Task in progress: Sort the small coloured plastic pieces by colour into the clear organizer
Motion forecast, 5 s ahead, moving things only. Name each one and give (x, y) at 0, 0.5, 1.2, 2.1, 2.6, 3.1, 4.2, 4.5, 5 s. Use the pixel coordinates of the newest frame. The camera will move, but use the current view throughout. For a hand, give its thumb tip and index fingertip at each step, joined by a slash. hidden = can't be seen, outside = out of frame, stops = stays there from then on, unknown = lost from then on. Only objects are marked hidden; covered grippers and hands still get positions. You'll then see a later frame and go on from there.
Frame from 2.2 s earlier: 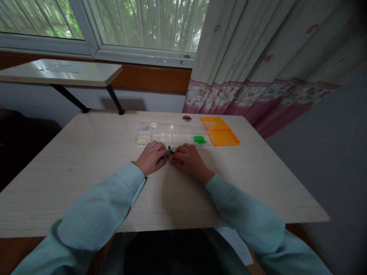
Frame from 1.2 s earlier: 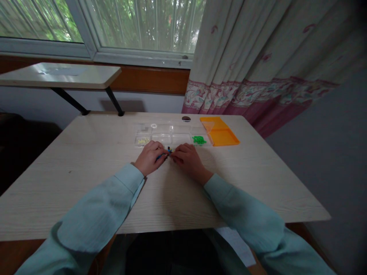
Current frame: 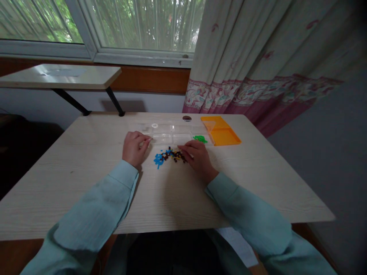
small cream plastic piece: (150, 139) (142, 139) hidden hidden hidden hidden hidden hidden hidden
small cream plastic piece: hidden hidden hidden (178, 150) (173, 152) (173, 153) (144, 138) hidden hidden
left hand: (150, 140)/(151, 140) (141, 137)/(141, 137) (141, 138)/(142, 138) (166, 154)/(167, 153) (174, 156)/(171, 154) (172, 156)/(172, 154) (142, 138)/(144, 137) stops
right hand: (182, 151)/(178, 148) (185, 149)/(184, 149) (179, 154)/(179, 154) (180, 151)/(180, 152) (174, 152)/(175, 156) (175, 153)/(175, 155) (188, 154)/(185, 155) stops

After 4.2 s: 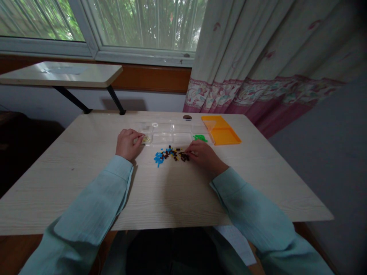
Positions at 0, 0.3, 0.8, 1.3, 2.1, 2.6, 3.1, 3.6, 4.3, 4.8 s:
small cream plastic piece: hidden hidden hidden hidden (182, 148) (174, 149) (174, 151) (142, 133) hidden hidden
left hand: (143, 137)/(144, 136) (143, 138)/(144, 136) (143, 138)/(145, 137) (143, 138)/(145, 136) (142, 138)/(145, 135) (174, 155)/(175, 148) (171, 154)/(174, 151) (142, 134)/(141, 135) stops
right hand: (188, 153)/(185, 154) (189, 153)/(186, 154) (188, 154)/(186, 154) (186, 154)/(185, 154) (182, 148)/(182, 150) (177, 152)/(175, 155) (176, 151)/(174, 157) (183, 149)/(181, 149) (179, 151)/(177, 150) (179, 151)/(176, 151)

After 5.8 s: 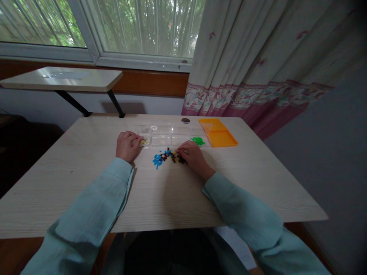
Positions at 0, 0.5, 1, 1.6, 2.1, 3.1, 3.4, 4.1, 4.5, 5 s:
small cream plastic piece: hidden (178, 148) (174, 151) (171, 152) (147, 138) hidden hidden hidden hidden hidden
left hand: (142, 138)/(141, 139) (142, 138)/(144, 136) (173, 156)/(172, 151) (170, 156)/(172, 152) (146, 138)/(145, 145) (142, 137)/(142, 139) (142, 138)/(142, 137) (155, 145)/(157, 140) (172, 156)/(172, 149) (171, 156)/(171, 152)
right hand: (178, 150)/(178, 152) (179, 148)/(179, 150) (173, 152)/(173, 156) (173, 155)/(170, 159) (179, 153)/(178, 153) (177, 156)/(176, 157) (180, 150)/(179, 151) (179, 149)/(178, 151) (174, 153)/(174, 158) (174, 154)/(172, 158)

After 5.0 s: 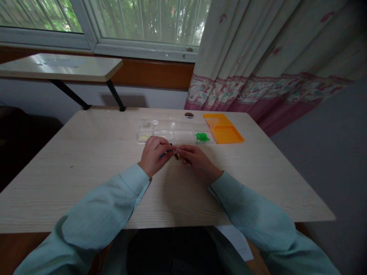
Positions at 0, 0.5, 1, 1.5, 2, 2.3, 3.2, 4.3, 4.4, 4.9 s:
small cream plastic piece: (176, 150) (150, 133) (143, 132) hidden hidden hidden hidden hidden hidden hidden
left hand: (174, 153)/(175, 148) (150, 134)/(148, 137) (143, 132)/(140, 133) (141, 132)/(143, 129) (159, 153)/(161, 151) (161, 160)/(159, 154) (163, 159)/(160, 155) (162, 155)/(159, 155) (161, 154)/(158, 154) (164, 168)/(154, 163)
right hand: (178, 151)/(176, 155) (187, 142)/(183, 142) (191, 140)/(187, 140) (191, 141)/(187, 140) (191, 140)/(186, 140) (190, 141)/(186, 141) (189, 142)/(185, 141) (182, 148)/(179, 150) (180, 152)/(178, 154) (181, 152)/(177, 152)

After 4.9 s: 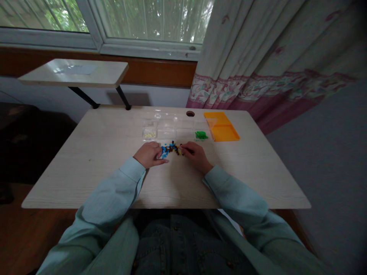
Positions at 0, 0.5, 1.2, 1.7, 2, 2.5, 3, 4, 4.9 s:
small blue plastic piece: hidden hidden hidden hidden (168, 163) (169, 164) (172, 155) (162, 136) (162, 135)
left hand: (168, 162)/(159, 158) (168, 160)/(161, 160) (167, 160)/(162, 160) (166, 158)/(161, 160) (168, 151)/(164, 155) (164, 149)/(160, 153) (167, 153)/(167, 156) (161, 139)/(162, 138) (159, 138)/(162, 136)
right hand: (182, 149)/(179, 148) (184, 148)/(180, 148) (184, 148)/(181, 147) (181, 153)/(177, 152) (175, 156)/(171, 153) (171, 166)/(169, 165) (174, 157)/(173, 156) (177, 153)/(172, 149) (172, 158)/(167, 154)

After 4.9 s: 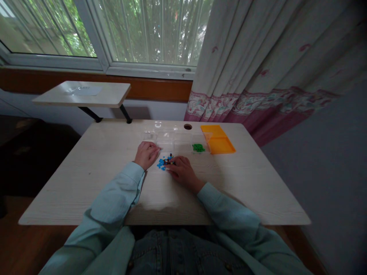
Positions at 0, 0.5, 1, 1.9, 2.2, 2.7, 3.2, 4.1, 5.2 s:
small blue plastic piece: hidden hidden hidden (170, 168) (170, 167) (169, 166) (167, 164) (157, 146) hidden
left hand: (158, 151)/(160, 149) (163, 160)/(165, 158) (165, 162)/(167, 161) (170, 168)/(171, 168) (170, 168)/(170, 168) (170, 168)/(170, 170) (167, 164)/(167, 166) (156, 146)/(157, 145) (168, 163)/(169, 164)
right hand: (170, 171)/(165, 167) (173, 169)/(171, 167) (174, 168)/(173, 167) (172, 172)/(172, 169) (173, 171)/(171, 169) (174, 171)/(170, 170) (174, 172)/(168, 169) (169, 171)/(167, 169) (172, 164)/(170, 163)

